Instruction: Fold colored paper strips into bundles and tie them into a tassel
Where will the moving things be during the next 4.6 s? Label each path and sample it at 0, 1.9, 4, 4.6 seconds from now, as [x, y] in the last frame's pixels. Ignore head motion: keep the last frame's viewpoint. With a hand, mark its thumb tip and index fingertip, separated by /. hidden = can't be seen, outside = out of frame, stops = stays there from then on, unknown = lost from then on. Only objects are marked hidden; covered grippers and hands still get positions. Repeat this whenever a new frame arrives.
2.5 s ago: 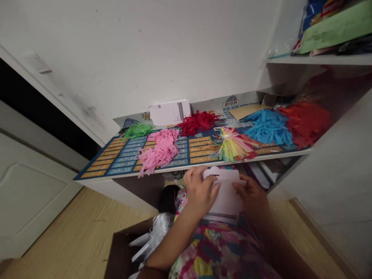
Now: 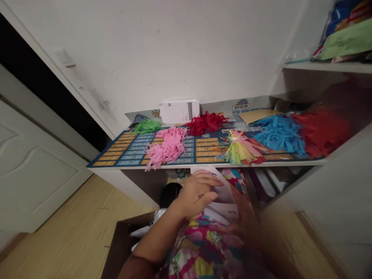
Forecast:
white cardboard packaging sleeve: [221, 198] [214, 218] [206, 208] [201, 205]
left hand: [218, 195]/[210, 205] [195, 235]/[203, 238] [214, 213]/[205, 211] [211, 200]/[209, 207]

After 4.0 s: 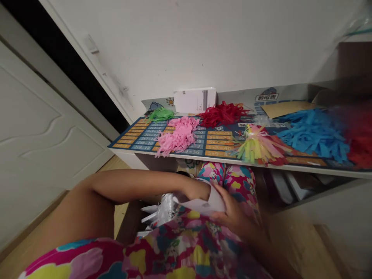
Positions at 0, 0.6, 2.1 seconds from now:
white cardboard packaging sleeve: [208, 201] [203, 197] [213, 194]
left hand: [215, 208]/[207, 204] [213, 195]/[210, 202] [222, 184]/[229, 188]
right hand: [211, 214]/[212, 184] [213, 199]/[211, 182] [227, 193]/[226, 192]

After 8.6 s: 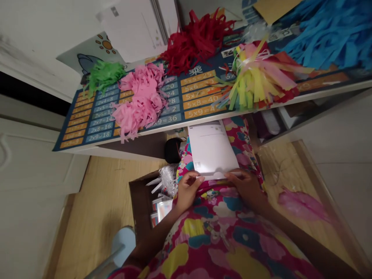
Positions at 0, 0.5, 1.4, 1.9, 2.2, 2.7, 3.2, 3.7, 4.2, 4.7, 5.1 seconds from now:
white cardboard packaging sleeve: [212, 149] [211, 151] [210, 151] [210, 150] [212, 149] [211, 149] [206, 147] [206, 148] [205, 149] stops
left hand: [204, 177]/[199, 177] [207, 176]/[201, 185] [208, 178]/[207, 187] [208, 177]/[208, 184] [208, 176]/[197, 171] [212, 173]/[204, 170] [212, 170]/[202, 166] [213, 170]/[203, 166] [204, 165]/[204, 166] [209, 169]/[204, 168] [203, 165]/[204, 168]
right hand: [224, 172]/[227, 177] [222, 171]/[230, 179] [220, 171]/[221, 174] [218, 168]/[221, 173] [219, 167]/[223, 173] [220, 164]/[237, 156] [215, 163]/[230, 156] [214, 166]/[228, 156] [214, 167]/[225, 156] stops

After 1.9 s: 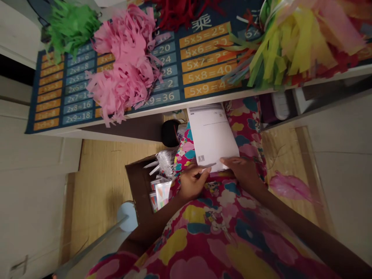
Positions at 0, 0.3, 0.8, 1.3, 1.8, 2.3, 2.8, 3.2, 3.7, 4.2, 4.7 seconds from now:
white cardboard packaging sleeve: [213, 137] [214, 137] [213, 137] [208, 134] [207, 135] [206, 136] [204, 137] [203, 137] [203, 138] [202, 143] [182, 183]
left hand: [208, 168]/[208, 175] [208, 167]/[196, 160] [213, 163]/[204, 160] [213, 161]/[202, 155] [214, 161]/[203, 155] [205, 155]/[204, 156] [211, 160]/[204, 158] [204, 156]/[204, 157] [212, 165]/[203, 156] [199, 172]/[197, 164] [169, 180]/[165, 186]
right hand: [221, 159]/[223, 163] [221, 157]/[224, 163] [223, 154]/[242, 146] [217, 153]/[234, 145] [216, 156]/[231, 144] [215, 157]/[228, 145] [214, 159]/[227, 146] [214, 159]/[226, 148] [217, 161]/[225, 151] [219, 162]/[220, 164] [193, 170]/[191, 156]

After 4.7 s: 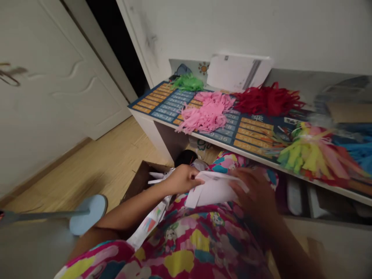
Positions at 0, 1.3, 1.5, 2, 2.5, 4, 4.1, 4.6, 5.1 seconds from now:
white cardboard packaging sleeve: [214, 191] [253, 192] [261, 191] [260, 187] [254, 186] [258, 186] [255, 187] [257, 191] [259, 192]
left hand: [206, 183]/[198, 187] [261, 166]/[263, 166] [263, 175]/[258, 164] [253, 165]/[251, 166] [247, 160]/[248, 167] [247, 163]/[241, 164] [245, 159]/[240, 163] [253, 164]/[235, 169] [251, 168]/[236, 167]
right hand: [229, 184]/[227, 177] [286, 181]/[291, 177] [282, 184]/[294, 176] [280, 183]/[290, 176] [281, 184]/[275, 185] [296, 177]/[274, 175] [292, 176]/[271, 175] [276, 169]/[266, 179] [275, 164]/[269, 179]

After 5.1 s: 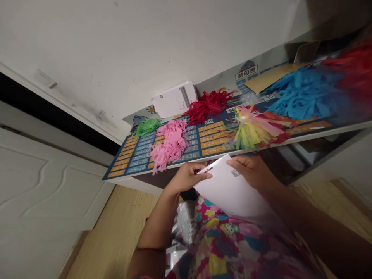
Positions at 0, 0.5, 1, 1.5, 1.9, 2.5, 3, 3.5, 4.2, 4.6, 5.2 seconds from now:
white cardboard packaging sleeve: [234, 192] [230, 191] [230, 192] [227, 186] [224, 187] [224, 188] [226, 189] [248, 196] [237, 190] [235, 185] [228, 191]
left hand: [215, 176]/[209, 180] [212, 175]/[204, 181] [211, 174]/[199, 187] [209, 176]/[205, 184] [203, 181]/[204, 186] [202, 182]/[203, 187] [201, 180]/[201, 186] [213, 168]/[212, 170] [225, 182]/[218, 173] [213, 178]/[214, 181] [202, 171]/[205, 169]
right hand: [228, 161]/[236, 173] [223, 163]/[235, 173] [223, 167]/[235, 178] [226, 176]/[227, 180] [231, 193]/[220, 181] [239, 191]/[236, 189] [245, 192]/[244, 193] [253, 152]/[255, 159] [260, 153]/[252, 148] [233, 173]/[234, 170] [254, 154]/[254, 164]

